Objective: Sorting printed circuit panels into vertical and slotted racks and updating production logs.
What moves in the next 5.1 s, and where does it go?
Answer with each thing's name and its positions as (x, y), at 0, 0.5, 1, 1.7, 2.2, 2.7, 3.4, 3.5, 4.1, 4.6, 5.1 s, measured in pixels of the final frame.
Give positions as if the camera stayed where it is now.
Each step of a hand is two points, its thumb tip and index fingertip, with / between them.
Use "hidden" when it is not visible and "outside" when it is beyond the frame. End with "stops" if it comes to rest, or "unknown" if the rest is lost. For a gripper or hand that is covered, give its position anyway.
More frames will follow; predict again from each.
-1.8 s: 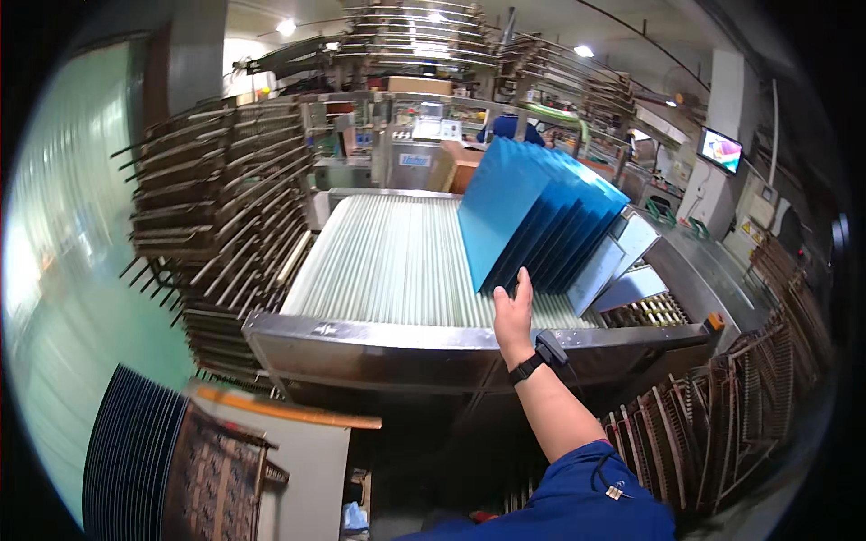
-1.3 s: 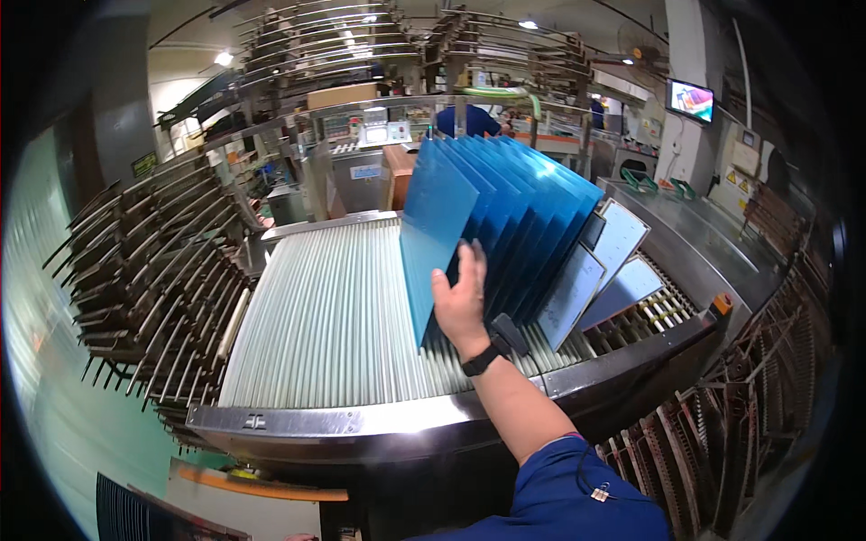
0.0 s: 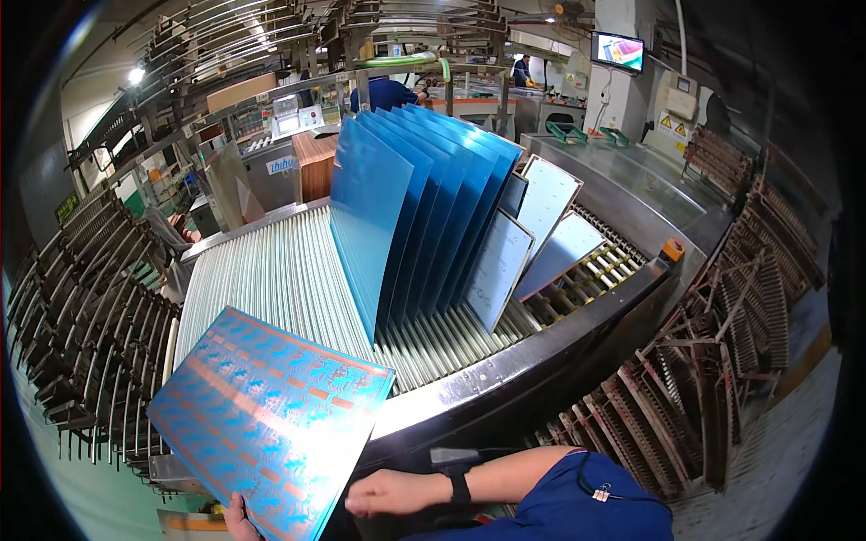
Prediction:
blue and copper circuit panels: (271, 413) (115, 417) hidden hidden hidden hidden hidden hidden hidden outside outside
left hand: (232, 497)/(239, 478) outside/(176, 540) unknown
right hand: (347, 505)/(364, 514) (246, 409)/(219, 430) (142, 398)/(109, 386) unknown

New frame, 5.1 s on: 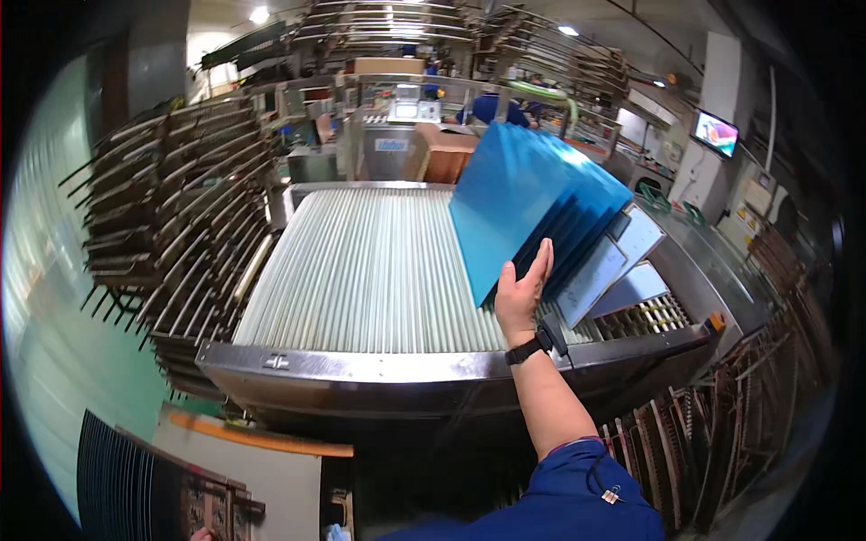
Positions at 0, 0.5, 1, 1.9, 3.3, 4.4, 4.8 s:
blue and copper circuit panels: (498, 210) (498, 202) (480, 183) hidden hidden (117, 538) outside
left hand: outside/(203, 536) (238, 524)/(229, 510) (242, 534)/(236, 524) unknown
right hand: (509, 265)/(546, 242) (503, 250)/(526, 229) (501, 207)/(505, 206) (293, 109)/(269, 85) (165, 412)/(161, 407) (172, 449)/(172, 444) (150, 430)/(148, 422)

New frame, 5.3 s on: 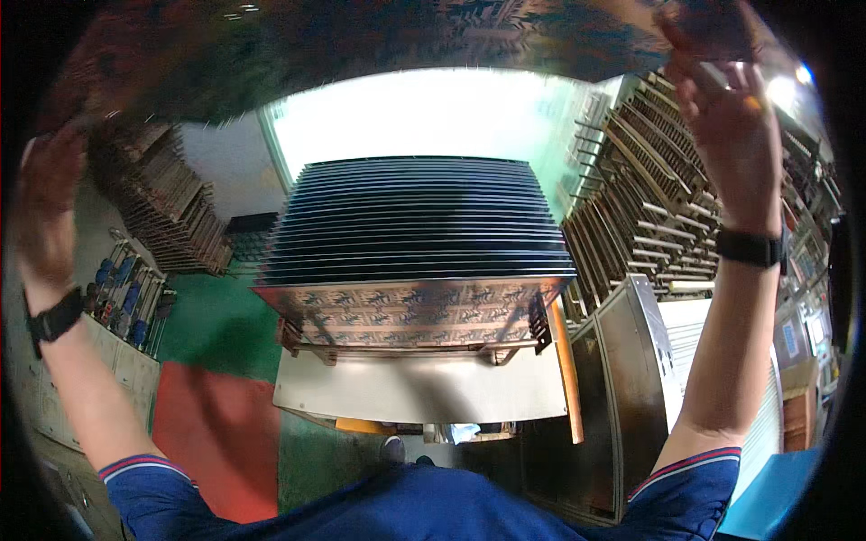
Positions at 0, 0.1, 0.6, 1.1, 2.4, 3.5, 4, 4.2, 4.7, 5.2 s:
blue and copper circuit panels: (406, 34) (381, 11) (409, 215) (440, 224) (418, 311) (418, 311) (418, 311) (418, 311) (418, 311) (428, 343)
slotted metal panel rack: (417, 264) (417, 264) (417, 264) (417, 264) (433, 267) (502, 269) (474, 261) (429, 246) (395, 241) (408, 245)
right hand: (739, 84)/(700, 53) (707, 80)/(670, 60) (620, 262)/(620, 233) (560, 274)/(572, 247) (537, 301)/(540, 287) (469, 343)/(472, 340) (470, 353)/(479, 346) (470, 353)/(483, 345) (575, 334)/(574, 345) (588, 291)/(580, 281)

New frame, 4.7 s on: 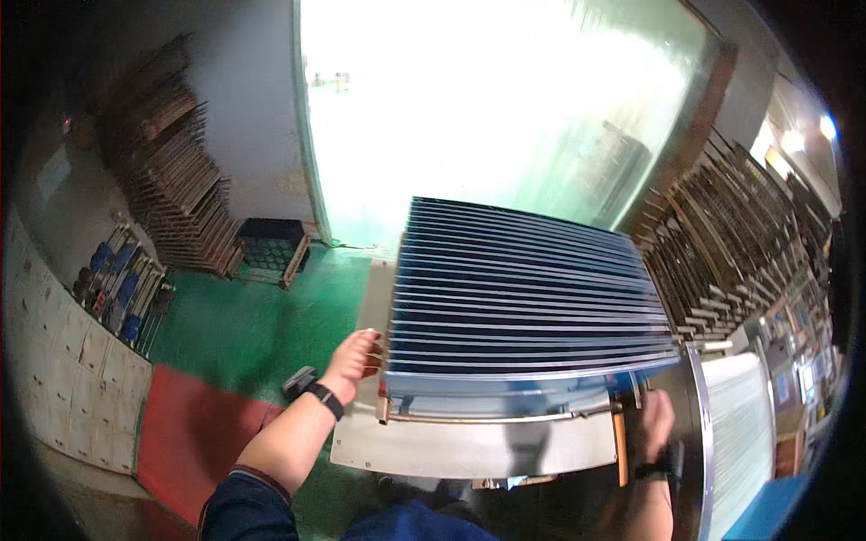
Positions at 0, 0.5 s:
slotted metal panel rack: (521, 311) (505, 304)
left hand: (371, 333)/(377, 333) (395, 323)/(397, 339)
right hand: (648, 396)/(645, 404) (646, 352)/(635, 340)

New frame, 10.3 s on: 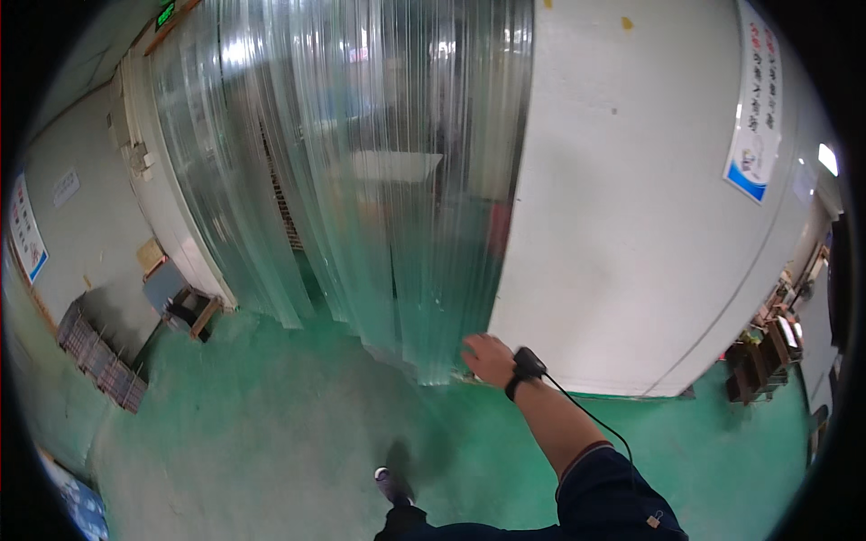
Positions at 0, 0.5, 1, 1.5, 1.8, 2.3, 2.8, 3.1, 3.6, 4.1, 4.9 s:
clear plastic strip curtain: (345, 183) (404, 137) (450, 137) (206, 199) stops
right hand: (467, 358)/(469, 349) (420, 246)/(417, 242) (506, 181)/(507, 179) (593, 226)/(600, 222) (529, 168)/(530, 166) (530, 174)/(532, 178) (496, 170)/(497, 172) (443, 137)/(440, 137) (379, 118)/(376, 116) (341, 101)/(347, 100) (331, 88)/(332, 90)

